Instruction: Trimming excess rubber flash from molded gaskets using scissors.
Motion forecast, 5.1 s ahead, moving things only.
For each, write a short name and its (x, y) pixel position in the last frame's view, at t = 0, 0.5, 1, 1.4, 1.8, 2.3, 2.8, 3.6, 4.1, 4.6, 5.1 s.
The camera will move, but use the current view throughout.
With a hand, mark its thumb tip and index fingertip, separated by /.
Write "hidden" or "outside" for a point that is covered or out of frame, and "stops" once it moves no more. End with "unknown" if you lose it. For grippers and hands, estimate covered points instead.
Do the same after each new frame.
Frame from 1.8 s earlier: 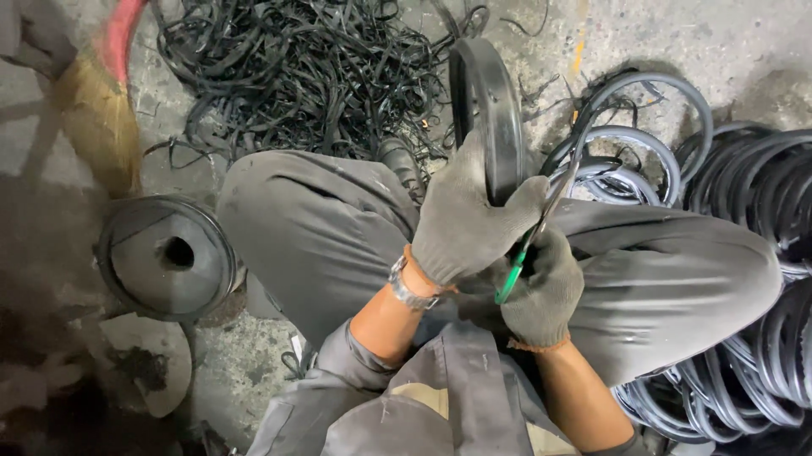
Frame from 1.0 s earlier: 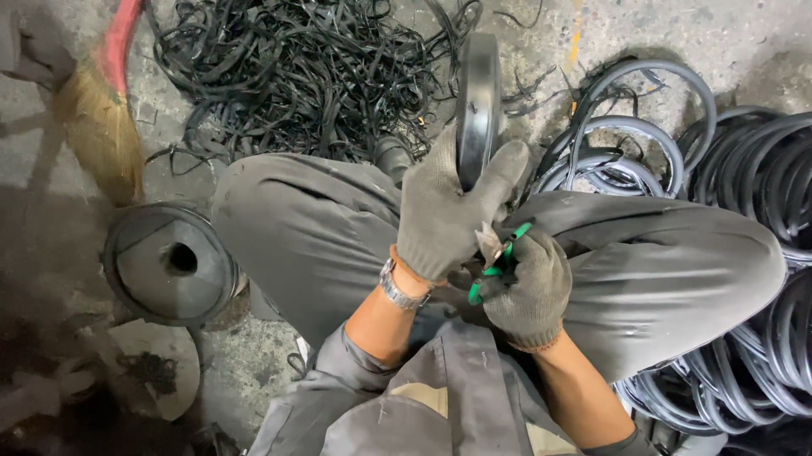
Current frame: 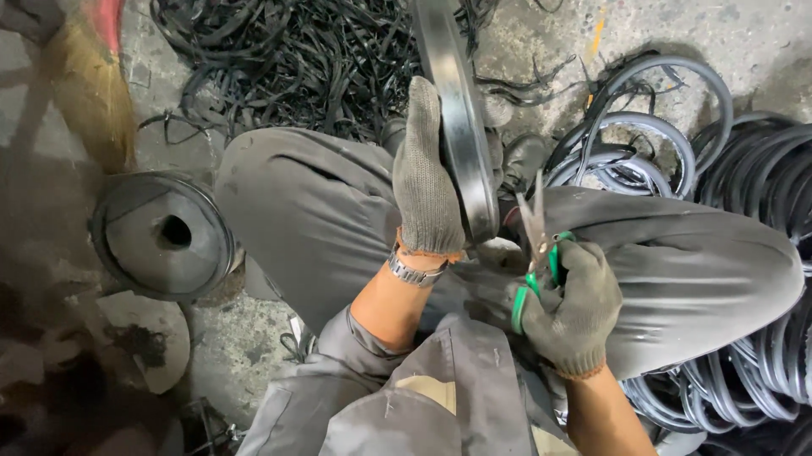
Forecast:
green-handled scissors: (539, 251) (520, 252) (562, 232) (524, 259) (520, 253) (533, 259) (532, 254) (539, 252) (554, 230) (554, 213) (539, 256)
black rubber ring gasket: (457, 120) (452, 127) (454, 127) (444, 126) (441, 129) (442, 123) (441, 117) (451, 113) (459, 103) (473, 146) (460, 124)
left hand: (415, 90)/(474, 108) (404, 101)/(470, 111) (407, 100)/(471, 108) (391, 99)/(459, 113) (389, 98)/(455, 109) (393, 102)/(462, 109) (416, 122)/(444, 100) (436, 132)/(442, 100) (461, 124)/(500, 153) (448, 96)/(503, 103) (425, 95)/(477, 107)
right hand: (514, 280)/(556, 248) (510, 284)/(546, 253) (538, 258)/(560, 246) (518, 290)/(549, 260) (509, 282)/(547, 262) (535, 287)/(555, 262) (524, 286)/(556, 270) (525, 293)/(562, 268) (543, 267)/(582, 243) (567, 237)/(558, 218) (539, 290)/(554, 264)

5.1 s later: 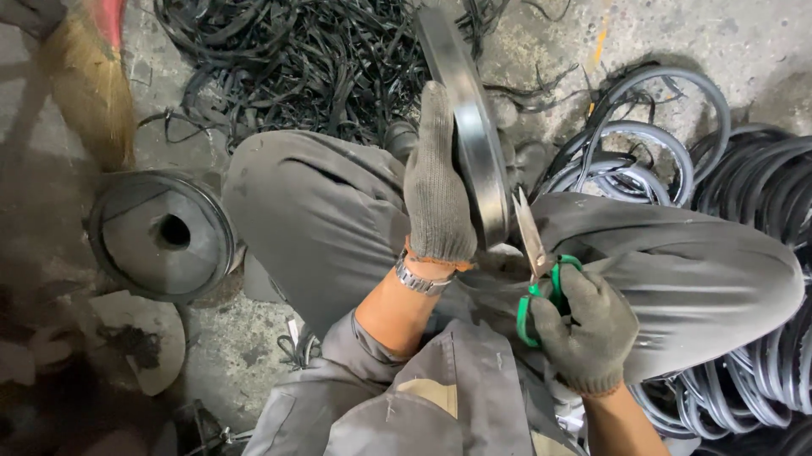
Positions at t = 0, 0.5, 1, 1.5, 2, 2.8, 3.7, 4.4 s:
green-handled scissors: (539, 262) (532, 268) (535, 254) (534, 259) (527, 252) (527, 266) (531, 257) (601, 178)
black rubber ring gasket: (467, 129) (465, 134) (467, 128) (462, 136) (459, 127) (461, 130) (462, 116) (484, 131)
left hand: (433, 99)/(484, 113) (421, 101)/(476, 111) (446, 122)/(483, 129) (424, 113)/(471, 110) (429, 112)/(469, 103) (423, 102)/(475, 112) (444, 125)/(461, 107) (485, 140)/(515, 126)
right hand: (539, 296)/(554, 270) (521, 298)/(554, 287) (525, 294)/(559, 273) (535, 289)/(564, 261) (513, 288)/(549, 271) (520, 297)/(548, 273) (519, 297)/(551, 282) (606, 215)/(606, 194)

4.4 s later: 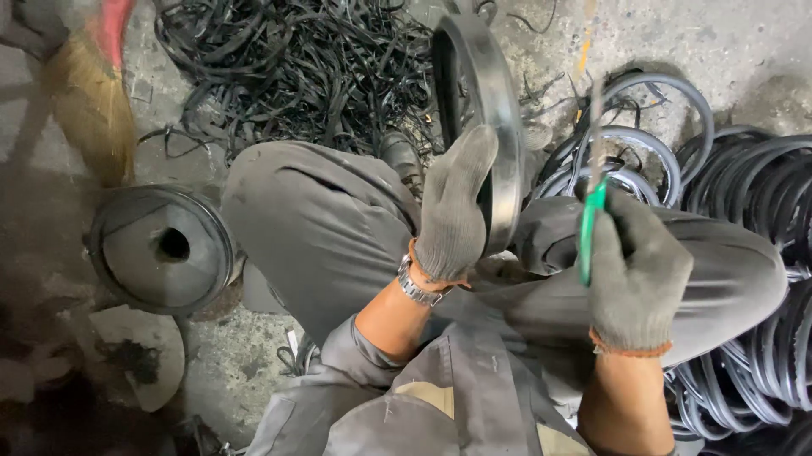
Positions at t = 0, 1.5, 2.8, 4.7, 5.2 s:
green-handled scissors: (595, 177) (532, 248) (625, 188) hidden (765, 435)
black rubber ring gasket: (480, 133) (476, 115) (445, 214) hidden hidden
left hand: (481, 141)/(510, 127) (464, 120)/(499, 102) (351, 222)/(395, 199) unknown
right hand: (601, 214)/(600, 193) (519, 285)/(547, 271) (622, 200)/(595, 200) unknown

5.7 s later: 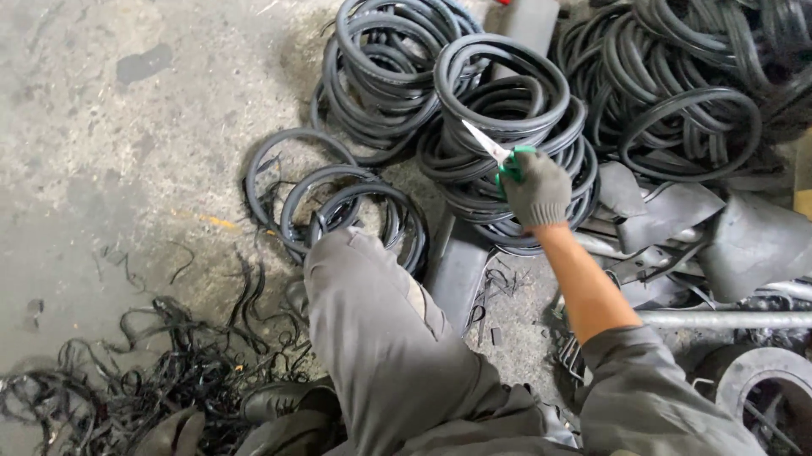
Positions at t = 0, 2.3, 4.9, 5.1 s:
green-handled scissors: (502, 157) (254, 114) (329, 88) (260, 149)
black rubber ring gasket: (501, 86) (205, 204) (305, 8) (273, 118)
left hand: (192, 434)/(187, 427) outside outside outside/(23, 453)
right hand: (499, 172)/(514, 158) (257, 153)/(244, 120) (306, 45)/(320, 73) (232, 124)/(243, 145)

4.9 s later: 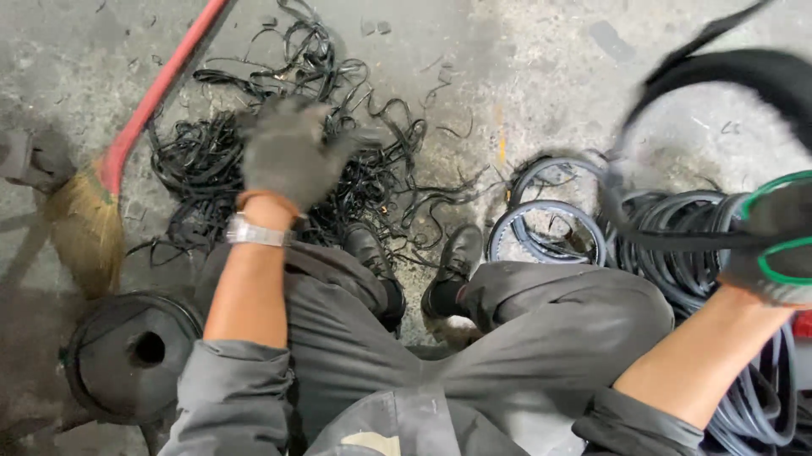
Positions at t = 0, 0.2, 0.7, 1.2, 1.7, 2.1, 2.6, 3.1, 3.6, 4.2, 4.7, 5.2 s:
green-handled scissors: (780, 222) (751, 200) (686, 171) (525, 163) (492, 258) (718, 185) (708, 162) (698, 153) (637, 157) (622, 144) (599, 171) (543, 181)
black rubber ring gasket: (717, 152) (618, 160) (531, 187) (482, 210) (435, 209) (549, 163) (534, 186) (516, 167) (475, 178) (500, 157) (468, 191) (469, 216)
left hand: (355, 138)/(328, 111) (424, 144)/(409, 109) (445, 134)/(449, 122) (488, 155)/(475, 155) (317, 64)/(355, 87) (201, 40)/(216, 71) (464, 117)/(459, 81) (435, 134)/(449, 158) (498, 208)/(506, 212) (523, 370)/(520, 362) (458, 138)/(477, 138) (536, 267)/(505, 257)
right hand: outside/(797, 213) (774, 177)/(750, 187) (678, 193)/(653, 173) (493, 195)/(496, 199) (468, 243)/(486, 233) (704, 173)/(684, 145) (695, 182)/(680, 143) (649, 159)/(632, 119) (597, 197)/(579, 173) (581, 177)/(560, 145) (577, 206)/(553, 173) (511, 221)/(510, 213)

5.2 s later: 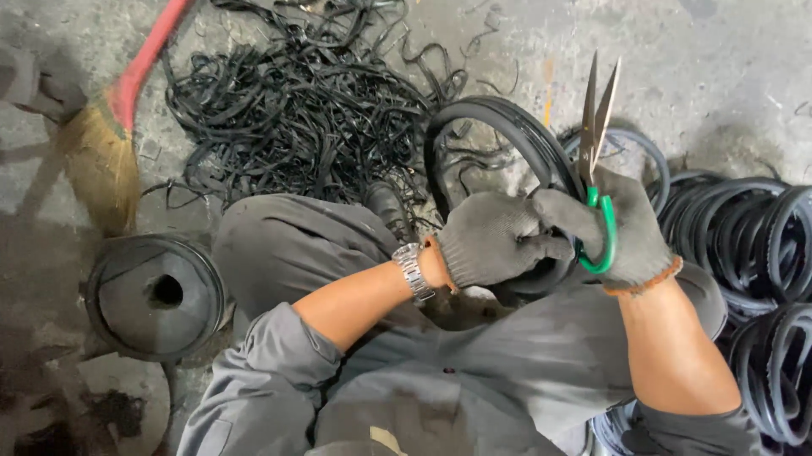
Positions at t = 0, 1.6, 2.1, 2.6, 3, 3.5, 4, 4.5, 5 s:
green-handled scissors: (589, 162) hidden (793, 184) (774, 129) outside (708, 117) (555, 124) outside (807, 165)
black rubber ring gasket: (501, 193) hidden (627, 162) (558, 196) (640, 112) (534, 188) (519, 107) (642, 106) (606, 119)
left hand: (568, 254)/(534, 239) (190, 115)/(190, 92) (532, 117)/(470, 105) (485, 113)/(471, 110) (409, 66)/(397, 97) (475, 274)/(463, 267) (491, 332)/(486, 318) (376, 155)/(388, 114) (487, 119)/(437, 139)

